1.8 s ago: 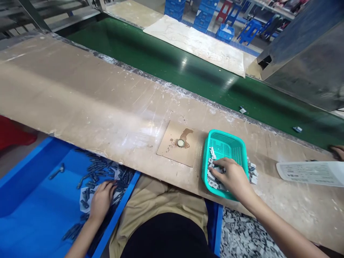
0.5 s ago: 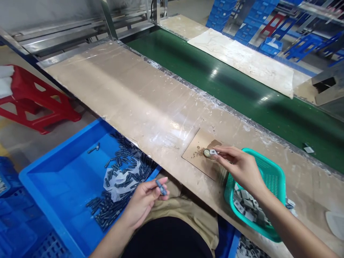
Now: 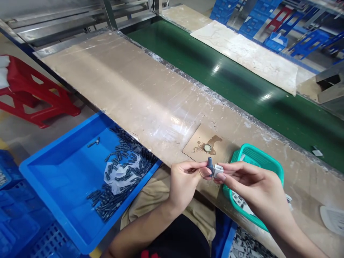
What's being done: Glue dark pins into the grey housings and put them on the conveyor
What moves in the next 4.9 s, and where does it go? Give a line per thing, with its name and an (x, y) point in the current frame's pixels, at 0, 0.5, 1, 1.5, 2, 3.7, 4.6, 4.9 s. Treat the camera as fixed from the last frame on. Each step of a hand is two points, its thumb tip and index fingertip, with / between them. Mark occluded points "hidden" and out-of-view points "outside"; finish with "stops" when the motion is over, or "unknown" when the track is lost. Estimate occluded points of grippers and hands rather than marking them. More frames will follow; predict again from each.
grey housing: (218, 171) (271, 119) (333, 130) (333, 130) (333, 130) (333, 130) (333, 130) hidden
dark pin: (210, 166) (270, 114) (327, 128) stops
grey housing: hidden hidden hidden (270, 172) (229, 148) (281, 119) (326, 140) (326, 140)
dark pin: hidden hidden hidden hidden (138, 171) (279, 115) (321, 138) (321, 138)
grey housing: hidden hidden hidden hidden hidden hidden (263, 174) (230, 151)
left hand: (217, 170)/(210, 164) (151, 143)/(146, 134) (134, 174)/(136, 165) (140, 172)/(143, 168) (143, 172)/(141, 171) (146, 149)/(143, 141) (134, 175)/(134, 174) (137, 167)/(134, 168)
right hand: (219, 177)/(218, 169) (265, 118)/(265, 120) (241, 176)/(236, 170) (258, 172)/(252, 170) (223, 152)/(220, 148) (273, 117)/(268, 120) (261, 179)/(252, 170) (228, 154)/(226, 150)

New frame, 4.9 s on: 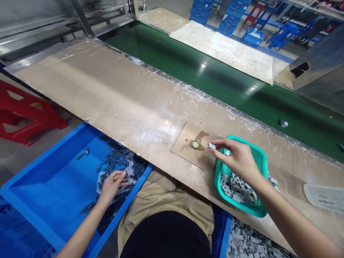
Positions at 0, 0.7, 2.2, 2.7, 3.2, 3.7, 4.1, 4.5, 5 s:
grey housing: (212, 145) (188, 151) (186, 164) (184, 161) (230, 114) (285, 120) stops
dark pin: (120, 176) (149, 166) (175, 157) (175, 153) (227, 110) (281, 118) stops
grey housing: hidden hidden hidden hidden hidden hidden hidden (243, 158) (187, 141)
dark pin: hidden hidden hidden hidden hidden hidden hidden (122, 172) (115, 175)
left hand: (129, 173)/(126, 175) (160, 168)/(155, 164) (189, 164)/(189, 152) (188, 163)/(190, 149) (153, 151)/(136, 136) (130, 177)/(132, 169) (127, 172)/(126, 171) (126, 175)/(127, 173) (122, 175)/(121, 173)
right hand: (212, 149)/(211, 145) (201, 155)/(203, 151) (196, 167)/(197, 164) (192, 165)/(193, 163) (228, 119)/(230, 119) (241, 164)/(238, 160) (236, 173)/(231, 173) (235, 162)/(231, 160) (199, 146)/(196, 145)

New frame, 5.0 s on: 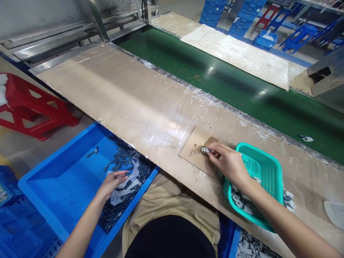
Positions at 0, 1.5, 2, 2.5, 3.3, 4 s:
grey housing: (206, 150) hidden (280, 151) (322, 142) stops
dark pin: (123, 175) hidden (325, 163) outside stops
grey housing: hidden hidden hidden (275, 179) (263, 167) (200, 150)
dark pin: hidden hidden hidden hidden (127, 166) (161, 174)
left hand: (130, 175)/(128, 173) (205, 175)/(204, 175) (133, 168)/(130, 163) (134, 171)/(134, 170) (127, 169)/(123, 166) (176, 179)/(174, 172)
right hand: (209, 152)/(206, 150) (204, 172)/(203, 168) unknown

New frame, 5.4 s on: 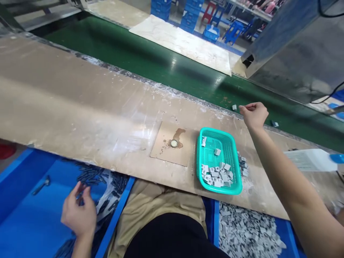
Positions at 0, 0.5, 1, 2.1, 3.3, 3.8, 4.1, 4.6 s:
grey housing: (234, 108) (247, 122) (247, 122) (247, 122) (247, 122) (247, 122) (247, 122) hidden
dark pin: (237, 108) (244, 121) (244, 121) (244, 121) (244, 121) (244, 121) (244, 121) hidden
grey housing: (217, 152) (219, 152) (207, 149) (167, 148) (104, 203) (114, 168) (224, 101) (250, 112)
dark pin: hidden hidden hidden (100, 202) hidden hidden (222, 99) (249, 108)
left hand: (89, 188)/(78, 182) (108, 202)/(107, 195) (106, 221)/(110, 210) (121, 195)/(119, 191) (161, 166)/(163, 153) (159, 156)/(159, 143) (66, 200)/(63, 188) (117, 191)/(119, 181)
right hand: (240, 107)/(245, 109) (219, 154)/(214, 153) (207, 152)/(204, 147) (177, 147)/(179, 139) (169, 176)/(176, 166) (172, 150)/(180, 143) (224, 100)/(229, 100) (224, 164)/(228, 166)

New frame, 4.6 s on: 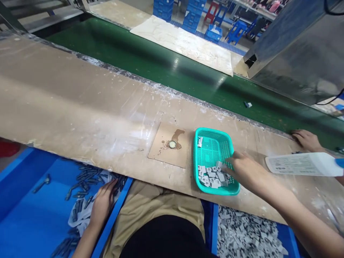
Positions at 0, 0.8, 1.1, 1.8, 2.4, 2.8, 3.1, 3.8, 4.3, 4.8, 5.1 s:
grey housing: hidden hidden (126, 164) hidden hidden hidden (217, 108) (230, 139) stops
dark pin: hidden (108, 194) (88, 208) (104, 195) (104, 191) (76, 181) (214, 106) (223, 142) stops
grey housing: hidden hidden hidden hidden hidden hidden hidden (218, 162) (173, 146) (166, 150) (172, 148)
dark pin: hidden hidden hidden hidden hidden hidden hidden hidden (93, 209) (87, 209) (103, 200)
left hand: (115, 190)/(118, 181) (114, 192)/(112, 192) (104, 203)/(102, 199) (145, 180)/(143, 174) (171, 174)/(161, 176) (169, 162)/(169, 157) (96, 180)/(98, 173) (114, 203)/(117, 193) (109, 201)/(105, 203) (108, 200)/(105, 198) (125, 190)/(125, 186)
right hand: (223, 166)/(228, 168) (195, 153)/(193, 143) (172, 147)/(170, 144) (172, 152)/(173, 145) (171, 174)/(170, 166) (170, 157)/(171, 151) (221, 103)/(227, 104) (217, 164)/(216, 162) (176, 146)/(175, 143) (172, 149)/(169, 146) (176, 148)/(175, 142)

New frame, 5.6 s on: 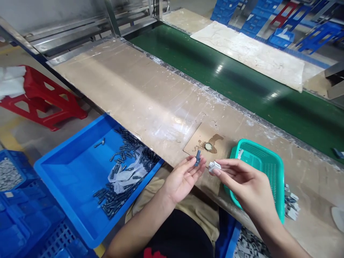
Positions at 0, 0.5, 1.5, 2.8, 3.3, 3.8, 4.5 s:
grey housing: (214, 167) (212, 164) (291, 118) (316, 140) (316, 140) (316, 140) hidden
dark pin: (198, 158) (205, 160) (287, 119) (312, 138) stops
grey housing: hidden hidden hidden (233, 155) (208, 146) (217, 160) (215, 161)
dark pin: hidden hidden hidden (139, 162) (156, 177) (198, 162) (210, 159)
left hand: (195, 160)/(195, 157) (207, 164)/(209, 152) unknown
right hand: (214, 171)/(215, 163) (213, 172)/(214, 158) (293, 118)/(293, 117) (230, 158)/(230, 150) (211, 148)/(207, 145) (217, 165)/(216, 157) (214, 167)/(213, 160)

